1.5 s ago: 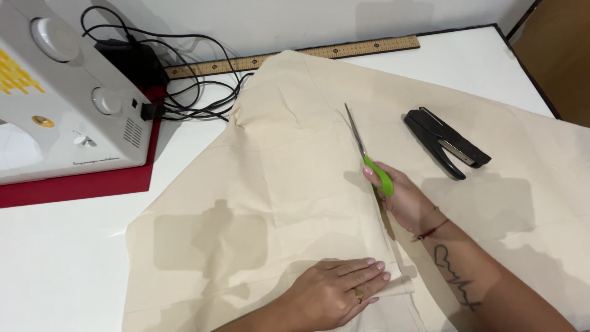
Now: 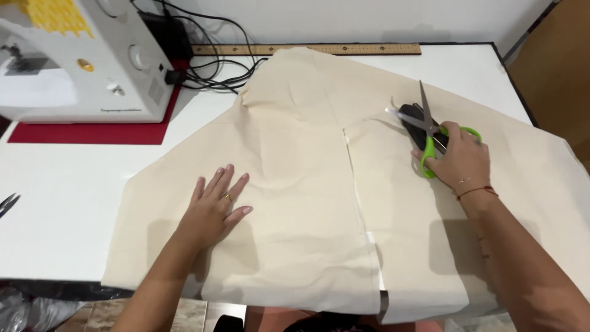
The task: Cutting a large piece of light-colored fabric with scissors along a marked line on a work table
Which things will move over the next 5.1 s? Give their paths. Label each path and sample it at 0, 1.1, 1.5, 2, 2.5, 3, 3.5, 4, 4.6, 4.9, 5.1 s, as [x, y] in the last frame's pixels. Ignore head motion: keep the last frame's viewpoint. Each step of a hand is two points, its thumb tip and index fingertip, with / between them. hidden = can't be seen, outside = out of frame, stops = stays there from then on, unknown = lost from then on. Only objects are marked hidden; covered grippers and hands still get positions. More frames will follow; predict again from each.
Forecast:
green-handled scissors: [431, 131] [467, 102] [446, 95] [460, 93] [460, 93] [460, 93] [470, 108] [491, 97] [406, 184] [380, 175] [375, 170]
large cream fabric: [332, 189] [328, 184] [342, 169] [330, 161] [288, 139] [314, 174] [319, 181] [303, 184] [298, 179] [298, 171] [298, 169]
black stapler: [421, 127] [432, 192] stops
left hand: [247, 209]/[245, 176] [243, 134]/[248, 140] [275, 156]/[272, 167] [256, 116]/[243, 128] [195, 21]/outside [219, 87]/[216, 79] [309, 171]/[312, 139] [332, 231]/[341, 224] [338, 222]/[339, 229] [336, 211]/[339, 222] [335, 214]/[341, 222]
right hand: [417, 154]/[443, 131] [473, 123]/[477, 103] [444, 113]/[434, 98] [356, 85]/[345, 86] [368, 80]/[364, 91] [437, 47]/[437, 31] [480, 128]/[491, 113] [492, 123]/[504, 102] [427, 196]/[411, 207] [398, 184]/[390, 199] [395, 178]/[383, 193]

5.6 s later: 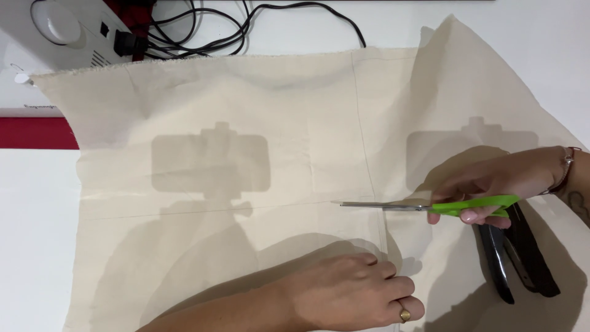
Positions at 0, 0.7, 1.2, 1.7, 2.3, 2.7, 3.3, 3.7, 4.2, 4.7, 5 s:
green-handled scissors: [431, 207] [434, 212] [425, 211] [423, 211] [403, 236] [390, 237] [382, 235] [382, 239] [381, 236] [376, 209] [374, 208]
left hand: [387, 289]/[396, 303] [388, 292]/[397, 305] [395, 296]/[400, 309] [395, 295]/[398, 307] [360, 226]/[361, 203] [333, 203]/[326, 153] [334, 202]/[322, 151] [331, 203]/[320, 150] [330, 200]/[317, 147] stops
right hand: [460, 224]/[437, 228] [463, 228]/[437, 229] [451, 227]/[423, 227] [448, 226]/[425, 227] [416, 261]/[383, 242] [393, 257]/[369, 242] [381, 257]/[368, 235] [376, 260]/[365, 236] [375, 253]/[367, 249] [372, 222]/[368, 233] [370, 225]/[359, 224]

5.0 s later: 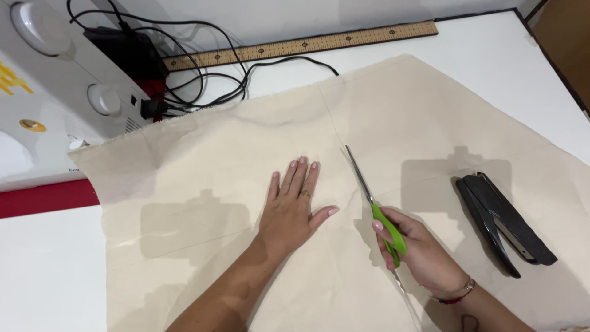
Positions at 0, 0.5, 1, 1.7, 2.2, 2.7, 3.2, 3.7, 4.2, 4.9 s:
green-handled scissors: [374, 206] [367, 186] [365, 187] [356, 167] [353, 157] [345, 145] [339, 130] [335, 123] [330, 111] [326, 107]
right hand: [374, 222]/[365, 225] [368, 201]/[366, 212] [363, 200]/[372, 218] [353, 174]/[350, 185] [351, 169]/[347, 175] [343, 153]/[352, 172] [337, 139]/[345, 158] [330, 130]/[340, 150] [326, 119]/[332, 133] [322, 114]/[329, 129]

